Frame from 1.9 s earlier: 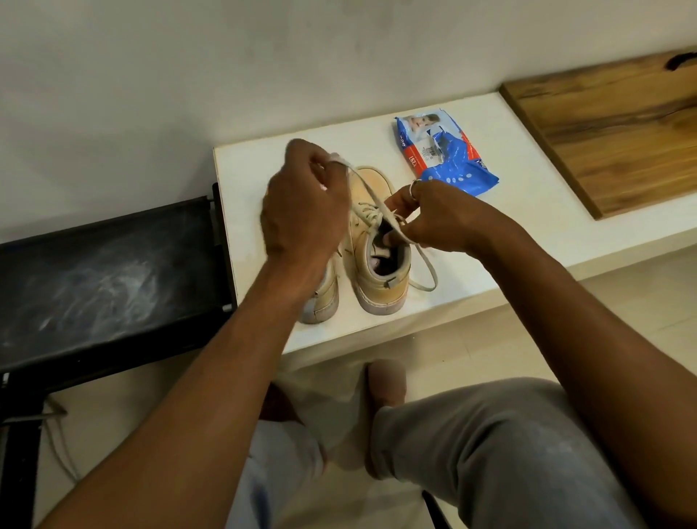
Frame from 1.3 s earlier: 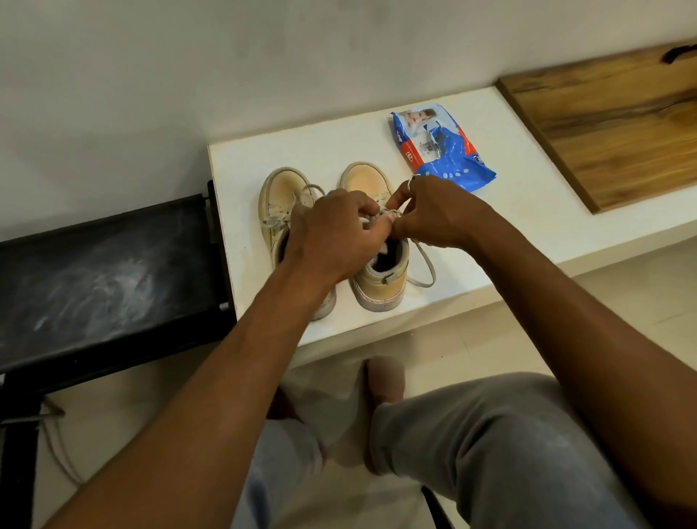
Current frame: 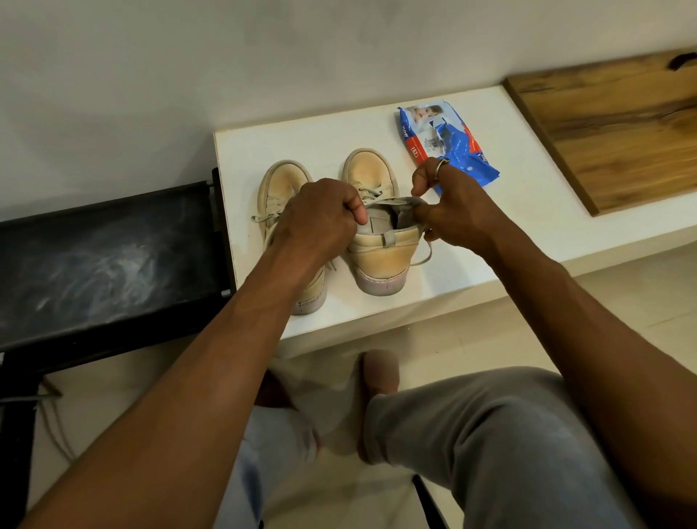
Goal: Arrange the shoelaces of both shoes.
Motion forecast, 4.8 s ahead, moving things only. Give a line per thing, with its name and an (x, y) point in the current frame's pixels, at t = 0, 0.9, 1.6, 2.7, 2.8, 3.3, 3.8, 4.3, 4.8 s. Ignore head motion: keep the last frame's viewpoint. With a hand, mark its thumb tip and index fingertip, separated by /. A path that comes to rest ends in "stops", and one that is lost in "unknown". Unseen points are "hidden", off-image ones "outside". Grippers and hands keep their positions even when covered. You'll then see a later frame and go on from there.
tan sneaker: (378, 224) (370, 225) (368, 224) (362, 231) (362, 232) (363, 229) (367, 233) (370, 232) (379, 229)
off-white shoelace: (386, 202) (371, 190) (357, 196) (366, 201) (365, 200) (363, 198) (369, 186) (365, 200) (374, 195)
left hand: (340, 215)/(365, 222) (363, 203)/(377, 189) (348, 195)/(360, 180) (360, 196)/(352, 194) (359, 192)/(350, 193) (365, 192)/(353, 192) (359, 183)/(343, 187) (381, 205)/(351, 192) (378, 179)/(338, 211)
right hand: (410, 208)/(412, 193) (371, 221)/(380, 200) (378, 202)/(373, 194) (368, 222)/(383, 203) (368, 225)/(386, 206) (373, 208)/(379, 203) (372, 183)/(381, 185) (376, 191)/(393, 196) (374, 202)/(413, 203)

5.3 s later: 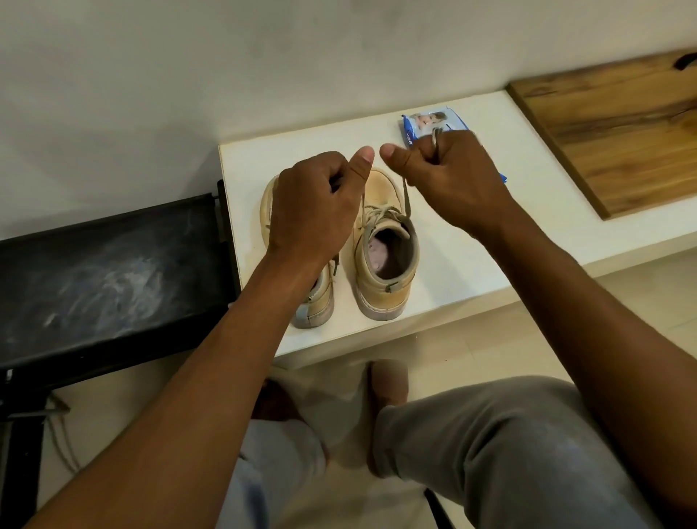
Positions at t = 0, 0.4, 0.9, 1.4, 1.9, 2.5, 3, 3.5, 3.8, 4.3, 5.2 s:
off-white shoelace: (382, 212) (380, 202) (361, 213) (382, 182) (393, 194) (387, 204) (380, 199) (382, 209) (382, 210) (382, 210) (380, 202)
left hand: (365, 145)/(351, 196) (349, 128)/(343, 173) (344, 119)/(340, 144) (349, 161)/(358, 130) (379, 197)/(387, 198) (393, 192)/(362, 225) (374, 162)/(362, 195) (382, 159)/(370, 188) (383, 159)/(373, 184) (333, 197)/(313, 225) (370, 187)/(372, 179)
right hand: (385, 144)/(415, 187) (395, 169)/(350, 136) (345, 179)/(326, 171) (396, 152)/(385, 151) (418, 135)/(413, 120) (388, 175)/(375, 170) (364, 205)/(382, 206) (393, 156)/(385, 172) (391, 164)/(396, 186) (437, 196)/(439, 214) (398, 184)/(381, 174)

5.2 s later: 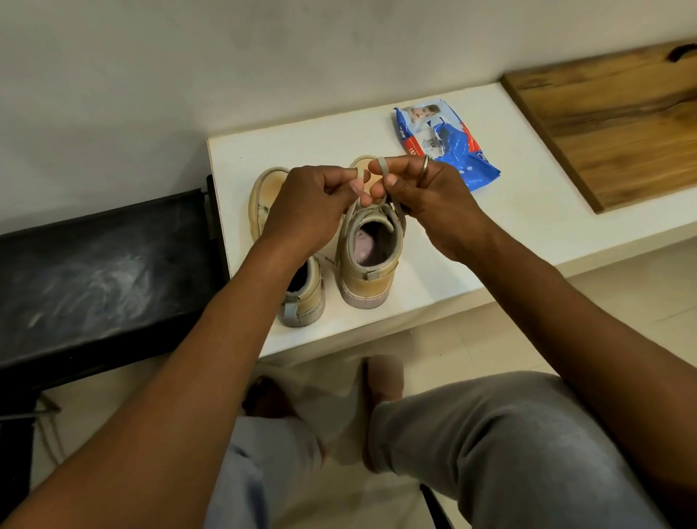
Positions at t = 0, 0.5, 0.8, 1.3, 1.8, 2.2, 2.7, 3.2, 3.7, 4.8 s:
left hand: (362, 181)/(364, 173) (371, 195)/(365, 173) (369, 196)/(355, 181) (384, 193)/(374, 170) (359, 181)/(353, 199) (365, 175)/(351, 187) (365, 179)/(365, 188) (362, 173)/(359, 192) (353, 191)/(331, 220) (347, 192)/(329, 223)
right hand: (390, 178)/(373, 168) (376, 181)/(381, 175) (369, 201)/(365, 195) (377, 182)/(378, 182) (366, 205)/(366, 165) (361, 190)/(364, 190) (366, 219)/(372, 210) (371, 179)/(375, 179) (408, 198)/(411, 202) (408, 198)/(410, 203)

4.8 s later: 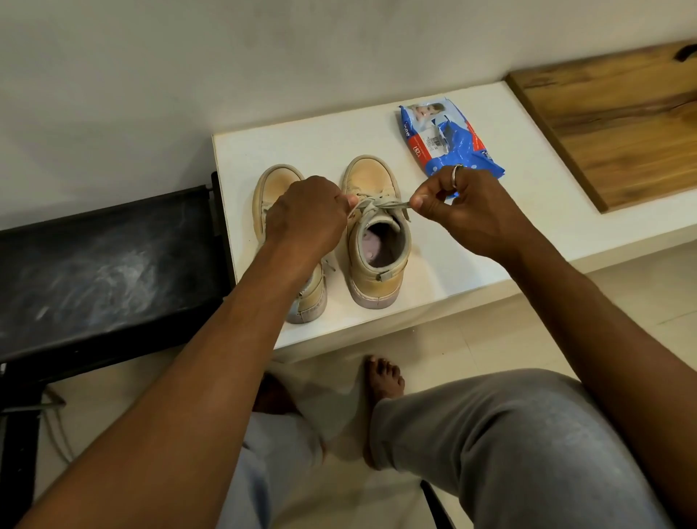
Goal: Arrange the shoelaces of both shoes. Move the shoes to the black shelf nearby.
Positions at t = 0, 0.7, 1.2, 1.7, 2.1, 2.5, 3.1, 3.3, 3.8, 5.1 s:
tan sneaker: (375, 233) (365, 232) (359, 233) (354, 234) (274, 223) (76, 245) (39, 257) (69, 255) (107, 259) (97, 267)
tan sneaker: (285, 240) (286, 246) (300, 244) (294, 244) (178, 245) outside outside outside (7, 289) outside
off-white shoelace: (377, 205) (365, 208) (365, 208) (356, 208) (277, 187) (82, 201) (44, 225) (70, 226) (105, 234) (95, 242)
left hand: (352, 189)/(334, 220) (300, 194)/(287, 224) (307, 267)/(296, 227) (292, 254)/(297, 230) (191, 248)/(204, 229) outside outside outside/(2, 257) (20, 284)/(36, 263) (31, 286)/(41, 277)
right hand: (413, 196)/(415, 200) (376, 244)/(373, 213) (364, 248)/(364, 213) (364, 218)/(358, 215) (294, 202)/(286, 198) (122, 217)/(120, 210) (72, 233)/(59, 223) (93, 235)/(87, 214) (121, 240)/(118, 229) (120, 256)/(130, 244)

